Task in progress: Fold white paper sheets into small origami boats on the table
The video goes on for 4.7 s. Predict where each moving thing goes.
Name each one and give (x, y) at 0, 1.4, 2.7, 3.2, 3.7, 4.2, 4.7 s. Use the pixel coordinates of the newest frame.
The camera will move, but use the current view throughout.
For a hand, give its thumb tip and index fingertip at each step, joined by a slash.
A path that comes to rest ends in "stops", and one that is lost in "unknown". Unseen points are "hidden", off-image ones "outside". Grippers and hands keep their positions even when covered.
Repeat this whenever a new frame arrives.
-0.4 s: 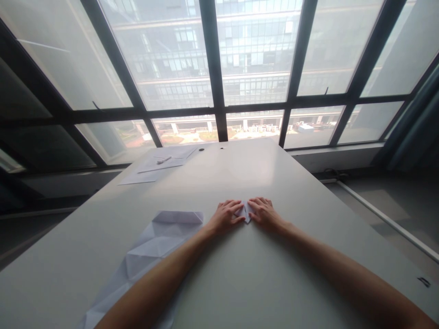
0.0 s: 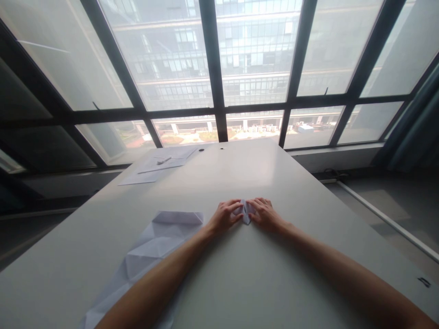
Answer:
white origami paper boat: (246, 213) (247, 226) (245, 222) (245, 218) (242, 206) (244, 196) (245, 197)
left hand: (242, 215)/(246, 205) (246, 217)/(247, 215) (243, 212)/(245, 209) (243, 209)/(243, 201) (232, 198)/(229, 191) (227, 195)/(223, 189) (228, 195)/(225, 188)
right hand: (250, 214)/(246, 204) (249, 214)/(249, 215) (248, 211)/(250, 212) (250, 207)/(251, 209) (256, 197)/(257, 199) (264, 190)/(265, 191) (265, 190)/(267, 191)

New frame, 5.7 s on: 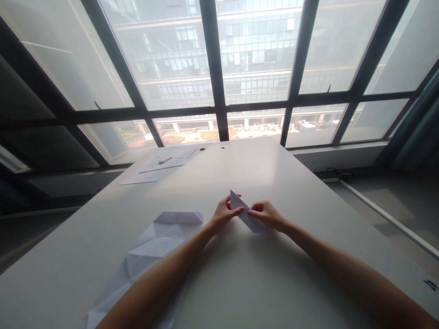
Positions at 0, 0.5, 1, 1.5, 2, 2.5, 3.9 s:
white origami paper boat: (247, 214) (247, 211) (236, 204) (238, 208) (237, 212) (242, 207) (238, 209)
left hand: (245, 208)/(242, 197) (242, 204)/(241, 209) (237, 201)/(236, 200) (236, 201)/(234, 204) (228, 194)/(232, 205) (235, 199)/(232, 212) (236, 198)/(233, 209)
right hand: (247, 211)/(250, 217) (246, 208)/(249, 215) (232, 209)/(232, 210) (234, 202)/(233, 211) (235, 206)/(239, 216) (239, 200)/(239, 211) (236, 204)/(239, 215)

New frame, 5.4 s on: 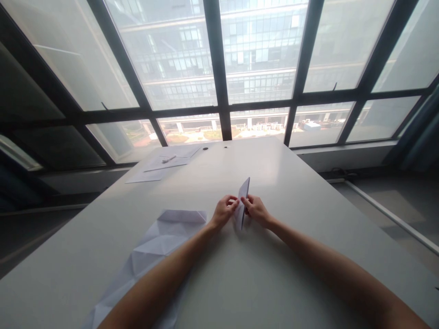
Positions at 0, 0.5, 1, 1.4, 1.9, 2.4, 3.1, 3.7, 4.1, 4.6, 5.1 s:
left hand: (240, 200)/(239, 202) (238, 197)/(238, 198) (239, 200)/(237, 198) (240, 199)/(236, 198) (240, 201)/(236, 199) (240, 200)/(236, 198) (240, 203)/(239, 199) (237, 204)/(235, 197) (235, 205)/(235, 197) (236, 205)/(235, 198) (228, 194)/(230, 195)
right hand: (241, 198)/(242, 205) (240, 197)/(237, 197) (242, 195)/(239, 196) (243, 200)/(238, 203) (247, 203)/(245, 206) (247, 201)/(243, 198) (248, 202)/(245, 201) (251, 205)/(245, 200) (251, 206)/(245, 197) (252, 207)/(245, 201) (252, 194)/(251, 195)

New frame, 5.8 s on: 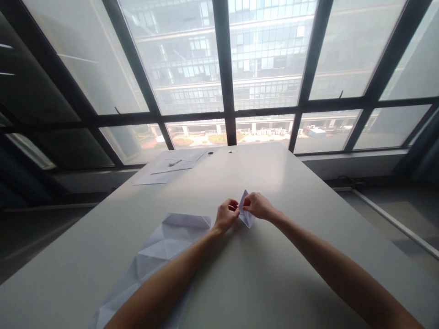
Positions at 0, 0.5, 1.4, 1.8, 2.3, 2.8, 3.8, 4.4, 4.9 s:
white origami paper boat: (246, 210) (248, 209) (249, 210) (248, 213) (247, 213) (246, 212) (239, 181) stops
left hand: (241, 208)/(239, 206) (242, 208)/(241, 207) (239, 214)/(240, 205) (241, 215)/(241, 207) (236, 202)/(234, 205) (239, 208)/(237, 209) (228, 203)/(230, 200) (219, 190)/(221, 187) (192, 210)/(195, 208)
right hand: (244, 208)/(242, 210) (251, 200)/(251, 200) (261, 214)/(259, 207) (258, 217)/(258, 211) (252, 208)/(256, 213) (248, 210)/(250, 211) (241, 176)/(244, 178) (244, 190)/(246, 194) (206, 224)/(210, 212)

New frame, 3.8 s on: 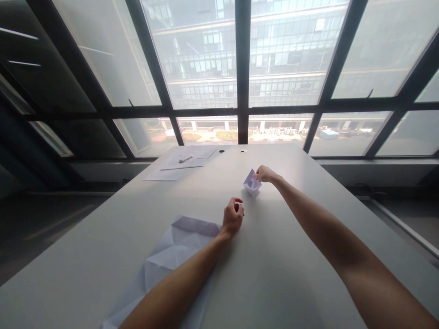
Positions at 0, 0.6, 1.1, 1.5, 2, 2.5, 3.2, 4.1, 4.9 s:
creased white paper sheet: (169, 270) (169, 270) (169, 270) (168, 311) (183, 298) (297, 283) (303, 272) (299, 275) (290, 271)
left hand: (241, 207)/(243, 203) (233, 193)/(235, 190) (203, 213)/(207, 211) (200, 214)/(204, 213) (197, 208)/(202, 208) (262, 223)/(268, 223) (251, 220)/(256, 217) (266, 245)/(272, 226) (265, 242)/(268, 222)
right hand: (254, 178)/(257, 180) (258, 194)/(260, 198) (217, 228)/(221, 215) (221, 225)/(220, 225) (233, 209)/(232, 211) (293, 209)/(292, 210) (295, 212)/(292, 201) (279, 228)/(282, 211) (277, 237)/(271, 218)

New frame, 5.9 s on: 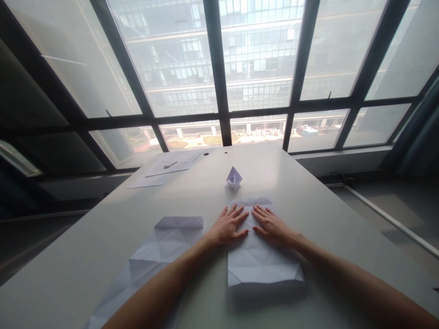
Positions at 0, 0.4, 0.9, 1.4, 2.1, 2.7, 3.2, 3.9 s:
creased white paper sheet: (259, 241) (260, 240) (260, 231) stops
right hand: (253, 228)/(251, 210) (257, 222)/(257, 207) (261, 218)/(262, 203) (254, 234)/(249, 212) (260, 219)/(262, 204) (256, 231)/(252, 211) (255, 231)/(252, 211) (257, 225)/(258, 206)

